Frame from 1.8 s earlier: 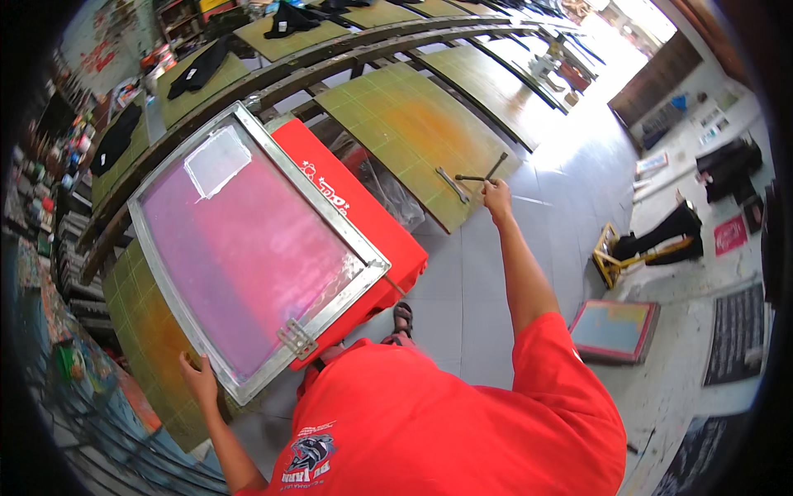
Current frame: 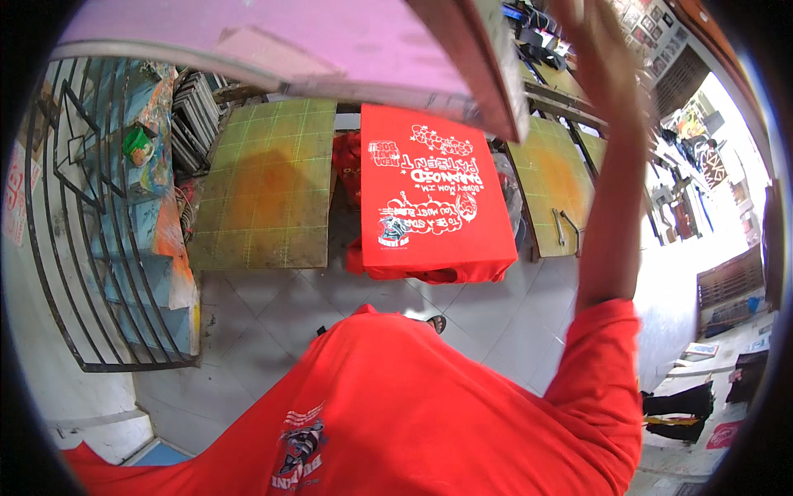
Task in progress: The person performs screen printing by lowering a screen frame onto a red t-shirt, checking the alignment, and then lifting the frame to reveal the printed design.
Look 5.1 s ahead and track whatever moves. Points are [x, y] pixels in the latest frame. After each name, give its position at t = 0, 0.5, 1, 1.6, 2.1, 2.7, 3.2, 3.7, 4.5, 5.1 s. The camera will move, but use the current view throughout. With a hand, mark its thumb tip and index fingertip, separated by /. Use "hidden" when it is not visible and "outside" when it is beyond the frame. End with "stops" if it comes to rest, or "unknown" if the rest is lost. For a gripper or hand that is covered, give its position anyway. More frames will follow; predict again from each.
metal screen printing frame with pink mesh: [285, 37] [209, 119] [398, 161] [427, 193] stops
left hand: [134, 178]/[124, 169] [49, 187]/[42, 178] [296, 231]/[295, 224] [340, 222]/[337, 224] [338, 218]/[329, 220] [340, 245]/[337, 242] [341, 249]/[338, 243] [341, 246]/[338, 242] [343, 249]/[339, 243] [344, 242]/[337, 237]
right hand: outside [379, 170]/[397, 136] [508, 216]/[507, 216] [511, 224]/[508, 230] [511, 228]/[520, 228] [513, 241]/[511, 239] [515, 242]/[512, 239] [514, 240]/[512, 238] [517, 241]/[514, 239] [521, 233]/[517, 232]

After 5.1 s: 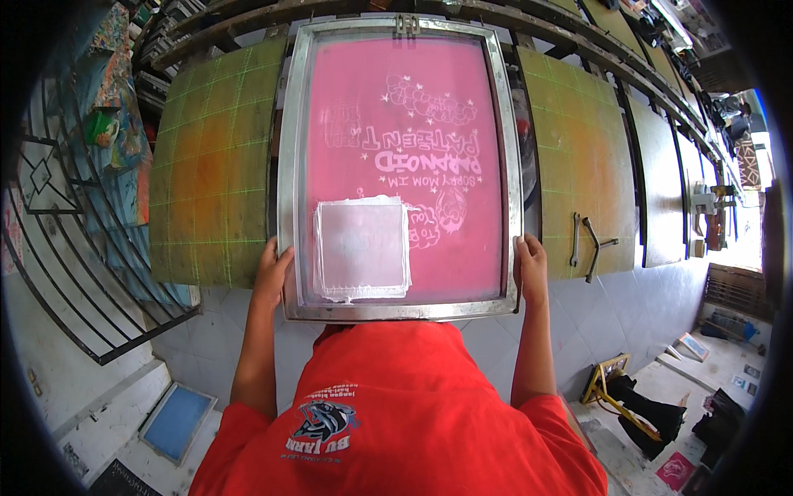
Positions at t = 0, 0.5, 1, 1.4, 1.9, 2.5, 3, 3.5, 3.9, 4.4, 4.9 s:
left hand: [291, 248]/[286, 234] [266, 224]/[253, 207] [259, 217]/[254, 212] [250, 211]/[247, 210] [281, 25]/[277, 36] [308, 19]/[305, 32] [303, 27]/[299, 35] [281, 9]/[292, 30] [286, 17]/[286, 40] [267, 38]/[279, 46] [236, 233]/[246, 233]
right hand: [519, 238]/[515, 230] [518, 71]/[521, 79] [483, 33]/[493, 41] [487, 25]/[496, 38] [475, 21]/[488, 39] [474, 20]/[496, 34] [480, 23]/[493, 40] [477, 24]/[492, 39] [469, 22]/[485, 36] [478, 18]/[488, 37] [479, 17]/[487, 34]

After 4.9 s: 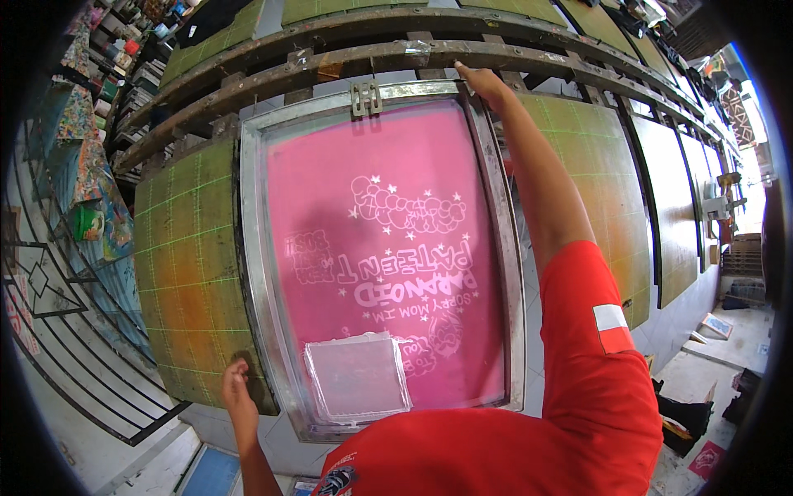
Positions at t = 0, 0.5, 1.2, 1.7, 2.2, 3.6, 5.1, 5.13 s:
metal screen printing frame with pink mesh: [384, 258] [386, 259] [395, 275] [265, 355] [125, 420] [366, 270] [345, 286] [345, 283]
left hand: [234, 373]/[244, 365] [275, 399]/[278, 392] [276, 367]/[284, 368] [189, 402]/[201, 381] [154, 380]/[156, 346] [125, 425]/[135, 381] [74, 200]/[100, 175] [80, 195]/[105, 174]
right hand: [454, 60]/[467, 76] [452, 63]/[464, 70] [495, 208]/[505, 204] [666, 243]/[644, 193] unknown

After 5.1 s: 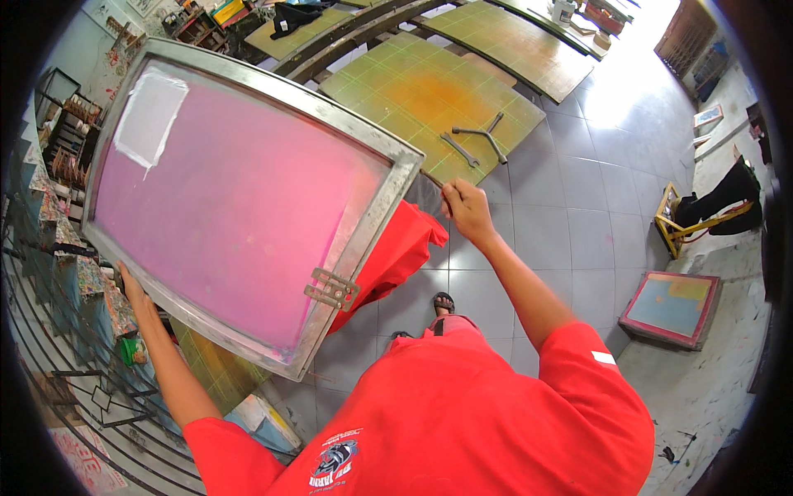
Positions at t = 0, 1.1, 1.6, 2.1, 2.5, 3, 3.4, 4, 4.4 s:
metal screen printing frame with pink mesh: [238, 202] [282, 235] stops
Y-shaped socket wrench: [487, 133] [487, 133] [487, 133] [487, 133] [485, 136] [492, 232] [448, 303] [446, 295] [444, 302]
left hand: [119, 263]/[130, 255] [194, 235]/[205, 245] [196, 230]/[204, 240] [178, 266]/[182, 261] [294, 344]/[296, 337] [415, 261]/[428, 259] [429, 283]/[442, 282] [421, 274]/[432, 274] [422, 273]/[430, 278]
right hand: [446, 187]/[445, 200] [429, 273]/[428, 283] [421, 271]/[423, 276] [492, 180]/[504, 167] [482, 143]/[485, 136] [483, 240]/[481, 223] [445, 306]/[443, 288] [443, 283]/[431, 286] [454, 308]/[467, 299]

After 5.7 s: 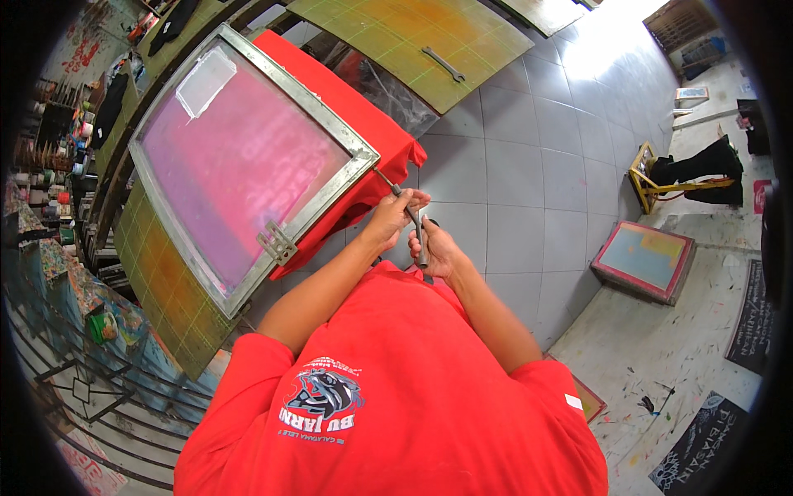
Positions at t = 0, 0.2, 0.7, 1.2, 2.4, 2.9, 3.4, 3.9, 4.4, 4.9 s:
Y-shaped socket wrench: [418, 223] [421, 224] [430, 213] [423, 225] [423, 219] [431, 216] [419, 221] [425, 235] [424, 241] [443, 218]
left hand: [406, 188]/[418, 196] [408, 188]/[420, 198] [410, 189]/[421, 197] [406, 190]/[420, 199] [411, 192]/[420, 198] [413, 181]/[418, 197] [415, 184]/[421, 192] [418, 182]/[426, 190] [411, 183]/[422, 185] [407, 183]/[423, 177]
right hand: [434, 210]/[418, 225] [428, 228]/[423, 236] [433, 214]/[424, 226] [427, 227]/[430, 232] [431, 219]/[430, 216] [434, 235]/[416, 249] [389, 169]/[389, 165] [396, 178]/[384, 164] [374, 181]/[387, 152] [371, 191]/[390, 168]

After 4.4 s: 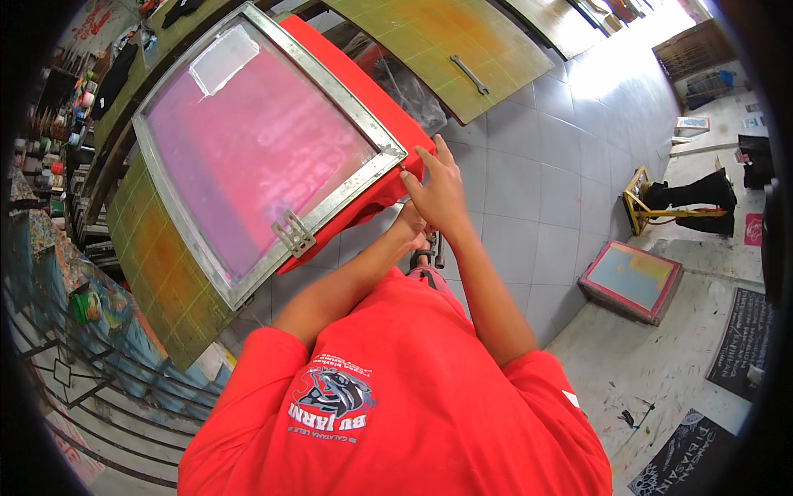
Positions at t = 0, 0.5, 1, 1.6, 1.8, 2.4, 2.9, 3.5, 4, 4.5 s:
Y-shaped socket wrench: [439, 246] [459, 225] [456, 228] [441, 221] [443, 218] [450, 215] [438, 230] [316, 329] [258, 349] [248, 348]
left hand: [429, 187]/[440, 191] [427, 186]/[441, 182] [434, 190]/[440, 199] [430, 189]/[435, 203] [429, 187]/[433, 201] [431, 185]/[436, 199] [437, 198]/[436, 213] [320, 331]/[323, 331] [261, 344]/[263, 350] [252, 347]/[255, 350]
right hand: [398, 181]/[413, 154] [393, 191]/[413, 171] [391, 191]/[407, 169] [443, 241]/[457, 217] [449, 219]/[443, 221] [464, 214]/[447, 227] [475, 260]/[468, 264] [270, 303]/[271, 294] [267, 302]/[272, 285] [255, 319]/[268, 291]

